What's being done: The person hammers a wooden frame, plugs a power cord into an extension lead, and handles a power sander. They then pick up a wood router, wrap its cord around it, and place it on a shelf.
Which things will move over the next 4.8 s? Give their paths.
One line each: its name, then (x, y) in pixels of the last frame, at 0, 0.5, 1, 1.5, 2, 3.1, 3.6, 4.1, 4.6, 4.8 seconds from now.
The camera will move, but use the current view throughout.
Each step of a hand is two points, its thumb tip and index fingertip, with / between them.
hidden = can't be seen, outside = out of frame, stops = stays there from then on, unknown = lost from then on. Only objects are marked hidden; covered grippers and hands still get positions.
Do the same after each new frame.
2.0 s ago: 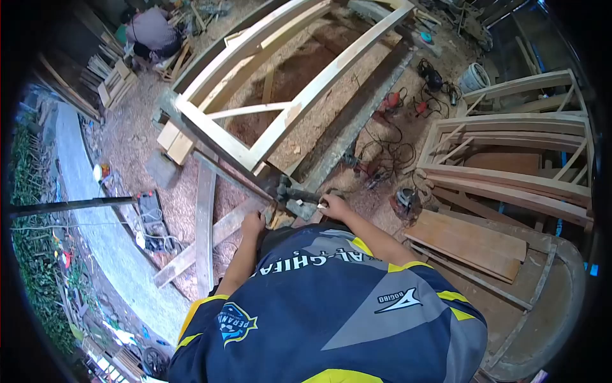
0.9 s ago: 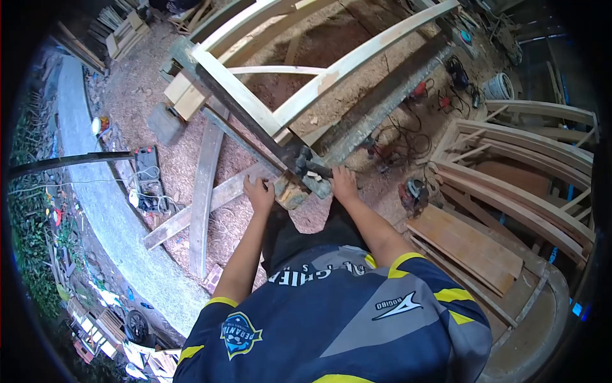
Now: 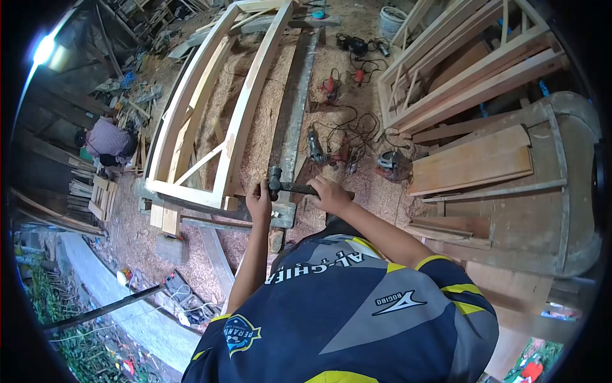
ball-peen hammer: (296, 189) (317, 240) (362, 164) (421, 86) (405, 28) outside outside outside outside outside
left hand: (264, 180)/(269, 183) (289, 229)/(293, 224) (346, 150)/(340, 155) (396, 83)/(393, 82) (388, 37)/(389, 32) outside outside outside outside outside
right hand: (309, 198)/(310, 186) (316, 241)/(311, 228) (356, 174)/(361, 167) (408, 96)/(414, 95) (401, 36)/(406, 36) outside outside outside outside outside

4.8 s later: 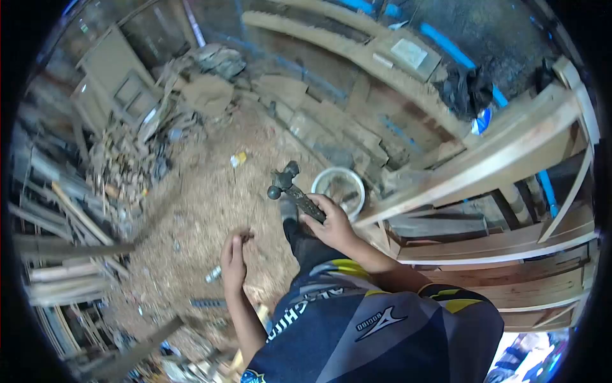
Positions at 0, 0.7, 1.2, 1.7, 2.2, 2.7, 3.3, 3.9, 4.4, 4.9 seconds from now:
ball-peen hammer: (299, 198) (376, 74) (394, 44) (399, 42) (394, 41) (394, 41) (388, 34) (389, 43) stops
left hand: (237, 235)/(247, 230) (251, 77)/(256, 82) (280, 40)/(283, 44) (296, 30)/(298, 34) (310, 28)/(313, 33) (302, 33)/(304, 37) (298, 39)/(301, 43) (278, 65)/(282, 68) (264, 99)/(267, 104) (282, 119)/(284, 127)
right hand: (303, 216)/(308, 197) (370, 71)/(381, 64) (386, 38)/(401, 35) (392, 37)/(406, 35) (387, 36)/(403, 32) (384, 37)/(401, 31) (370, 38)/(389, 29) (370, 51)/(392, 42) (389, 174)/(398, 171) (304, 322)/(312, 321)

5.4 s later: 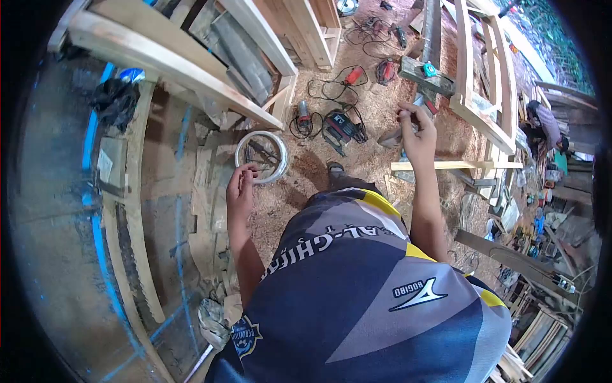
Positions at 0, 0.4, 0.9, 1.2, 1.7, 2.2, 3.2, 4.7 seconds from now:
left hand: (247, 170)/(253, 165) (272, 110)/(280, 110) (273, 47)/(281, 52) (284, 21)/(296, 29) (292, 25)/(302, 35) outside outside outside
right hand: (405, 113)/(402, 107) (416, 79)/(414, 71) (418, 69)/(417, 63) (412, 67)/(413, 61) (406, 36)/(407, 34) (424, 1)/outside outside outside

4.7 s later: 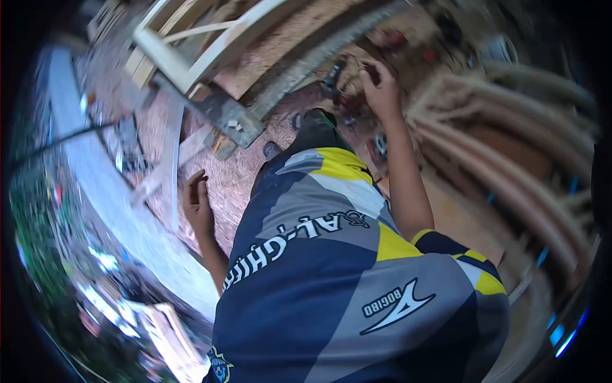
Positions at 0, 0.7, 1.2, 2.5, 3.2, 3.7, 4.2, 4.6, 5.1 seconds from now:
beige power strip: (353, 113) (353, 113) (353, 113) (360, 114) (362, 119) stops
left hand: (202, 182)/(202, 173) (365, 150)/(363, 145) (347, 133)/(345, 119) (345, 122)/(346, 117) (346, 125)/(347, 117) (347, 116)/(344, 116) (343, 129)/(335, 127) (349, 132)/(352, 120) (351, 129)/(354, 119)
right hand: (360, 74)/(360, 64) (421, 218)/(421, 215) (363, 128)/(364, 127) (346, 121)/(350, 126) (347, 127)/(353, 131) (351, 125)/(353, 123) (354, 120)/(358, 126) stops

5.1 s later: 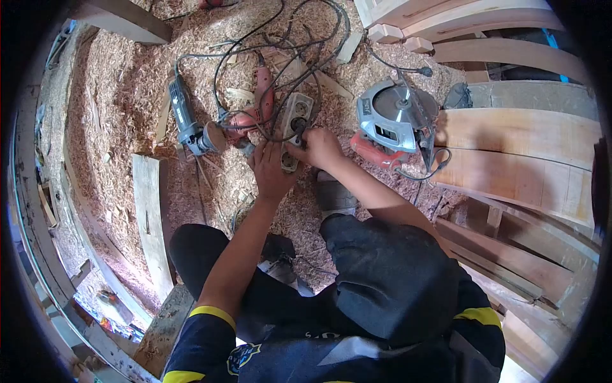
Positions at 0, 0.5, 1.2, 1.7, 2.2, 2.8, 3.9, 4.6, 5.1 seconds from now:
beige power strip: (295, 128) (299, 128) (296, 146) (293, 145) (298, 148) (296, 152) (282, 155) (297, 157) (282, 160)
white plug with cord: hidden hidden (302, 152) (300, 154) (303, 157) (301, 166) (297, 170) hidden hidden
black plug with cord: (299, 125) (299, 125) (299, 125) (299, 125) (299, 125) (299, 125) (289, 154) (309, 159) (300, 162)
left hand: (300, 163)/(281, 142) (302, 163)/(283, 142) (280, 150)/(295, 154) (277, 150)/(291, 155) (285, 141)/(304, 155) (280, 145)/(295, 164) (272, 153)/(286, 161) (291, 152)/(300, 164) (283, 156)/(291, 168)
right hand: (288, 149)/(308, 146) (286, 148)/(305, 144) (297, 164)/(308, 156) (291, 164)/(304, 154) (297, 162)/(303, 147) (296, 170)/(308, 165) (299, 147)/(298, 163) (307, 149)/(305, 158) (299, 149)/(298, 160)

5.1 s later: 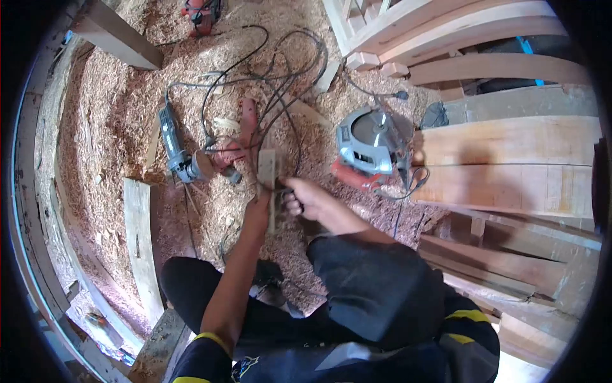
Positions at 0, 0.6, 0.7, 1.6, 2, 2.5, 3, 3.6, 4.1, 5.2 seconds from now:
beige power strip: (267, 187) (252, 189) (258, 191) (317, 169) stops
angle grinder with sanding disc: (175, 146) (175, 146) (175, 146) (175, 146) (175, 146) (172, 145) (174, 141) (117, 330) hidden hidden
white plug with cord: hidden hidden hidden (258, 183) (271, 191) hidden hidden hidden hidden hidden
black plug with cord: (284, 189) (278, 186) (275, 188) (297, 136) (297, 136) (297, 136) (297, 136) (297, 136) hidden hidden
left hand: (268, 183)/(276, 195) (247, 186)/(258, 201) (252, 188)/(261, 199) (267, 188)/(253, 172) (260, 199)/(257, 188) (176, 160)/(169, 156) (184, 139)/(170, 148) outside/(101, 343) unknown
right hand: (283, 176)/(282, 187) (278, 182)/(277, 202) (277, 181)/(276, 201) (286, 176)/(279, 177) (281, 174)/(278, 175) (231, 177)/(228, 170) (215, 160)/(212, 158) (453, 227)/(402, 185) unknown

